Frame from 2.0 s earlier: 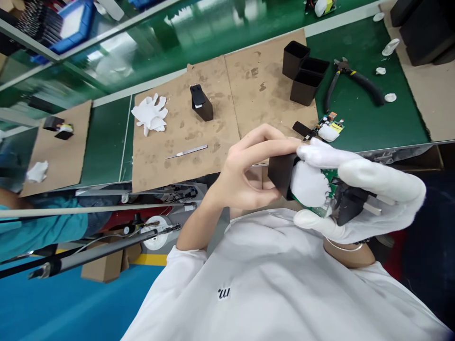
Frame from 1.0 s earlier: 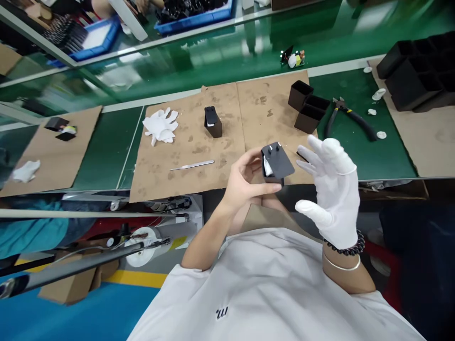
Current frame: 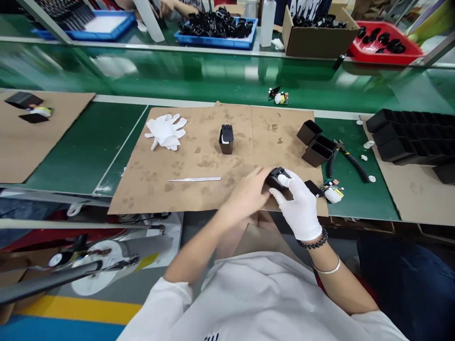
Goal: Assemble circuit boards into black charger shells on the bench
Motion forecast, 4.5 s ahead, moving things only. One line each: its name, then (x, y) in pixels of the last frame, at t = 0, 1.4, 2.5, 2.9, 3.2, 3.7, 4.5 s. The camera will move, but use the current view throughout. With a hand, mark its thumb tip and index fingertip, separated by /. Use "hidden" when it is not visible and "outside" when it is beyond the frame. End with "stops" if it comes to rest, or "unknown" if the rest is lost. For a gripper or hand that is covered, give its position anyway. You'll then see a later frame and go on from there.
black charger shell: (276, 182) (283, 186) (288, 182) (287, 168) (284, 168) (279, 174) (287, 236)
circuit board with plug cap: (280, 176) (281, 180) hidden hidden hidden (294, 166) hidden
circuit board with plug cap: (279, 97) (287, 132) (277, 136) stops
left hand: (265, 187)/(277, 171) (289, 150)/(290, 143) (259, 189)/(255, 163) (237, 186)/(241, 182) (236, 187)/(243, 185) (244, 190)/(245, 179) (290, 248)/(290, 223)
right hand: (275, 185)/(274, 175) (279, 193)/(279, 181) (282, 190)/(280, 183) (294, 164)/(283, 164) (290, 163)/(273, 168) (276, 171)/(279, 160) (288, 223)/(287, 224)

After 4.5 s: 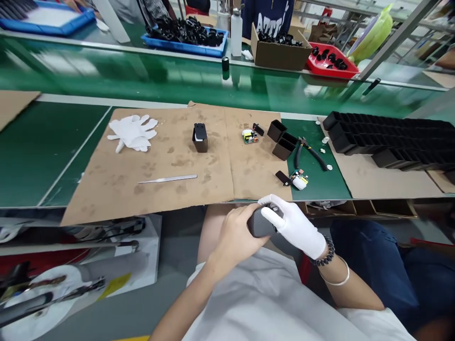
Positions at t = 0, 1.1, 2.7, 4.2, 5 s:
black charger shell: (262, 222) (243, 219) (219, 211) (116, 237) (223, 173)
circuit board with plug cap: hidden (241, 213) (224, 197) (250, 163) (247, 164)
black-handled cutting pliers: (306, 151) (307, 155) (252, 220) (282, 180) (314, 159)
left hand: (266, 233)/(265, 210) (266, 229)/(248, 211) (221, 213)/(215, 197) (115, 233)/(106, 220) (235, 175)/(221, 161)
right hand: (261, 208)/(261, 210) (288, 156)/(297, 140) (268, 228)/(241, 212) (284, 186)/(277, 188) (260, 165)/(254, 146)

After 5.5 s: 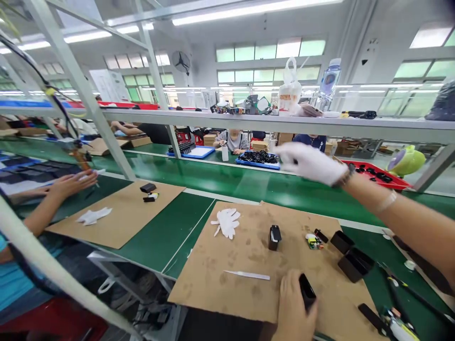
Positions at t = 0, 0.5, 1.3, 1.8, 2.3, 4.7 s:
black charger shell: (306, 292) (308, 293) (304, 290) (305, 292) outside outside
circuit board with plug cap: (279, 156) (237, 97) hidden hidden hidden hidden
circuit board with plug cap: (314, 241) (314, 241) (329, 255) (342, 268) outside outside
left hand: (313, 302)/(303, 274) (313, 306)/(305, 276) (311, 296)/(304, 275) (326, 307)/(300, 273) outside/(386, 326) outside
right hand: (281, 166)/(272, 153) (241, 94)/(239, 93) (302, 242)/(305, 235) (358, 265)/(334, 255) outside outside

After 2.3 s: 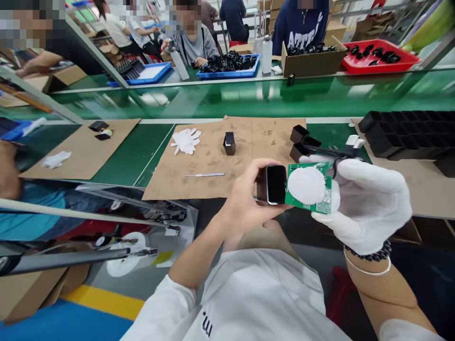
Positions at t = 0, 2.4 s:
black charger shell: (272, 185) (277, 207)
circuit board with plug cap: (310, 187) (298, 214)
left hand: (292, 204)/(278, 169) (307, 246)/(298, 186)
right hand: (308, 212)/(351, 166) (297, 225)/(293, 228)

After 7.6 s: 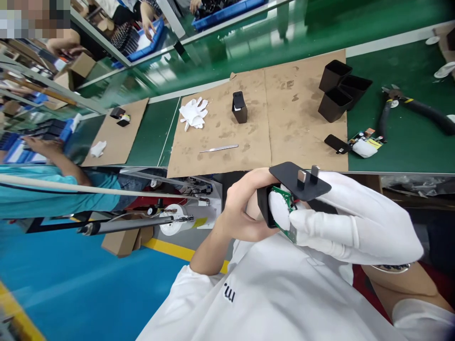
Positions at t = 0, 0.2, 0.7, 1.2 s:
black charger shell: (267, 206) (265, 205) (266, 196) (271, 200)
circuit board with plug cap: (284, 209) (283, 208) (289, 195) (298, 199)
left hand: (297, 254)/(285, 181) (295, 255)/(283, 179) (304, 234)/(287, 173) (313, 233)/(296, 177)
right hand: (287, 203)/(300, 222) (291, 213)/(299, 223) (296, 207)/(293, 199) (309, 212)/(295, 198)

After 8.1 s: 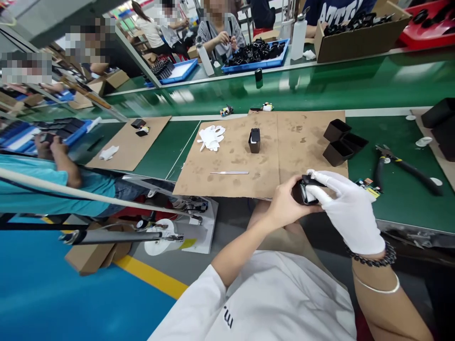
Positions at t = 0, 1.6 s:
black charger shell: (301, 192) (302, 181)
circuit board with plug cap: (310, 188) (305, 177)
circuit board with plug cap: (265, 108) (237, 111)
left hand: (325, 210)/(310, 178) (243, 112)/(239, 108)

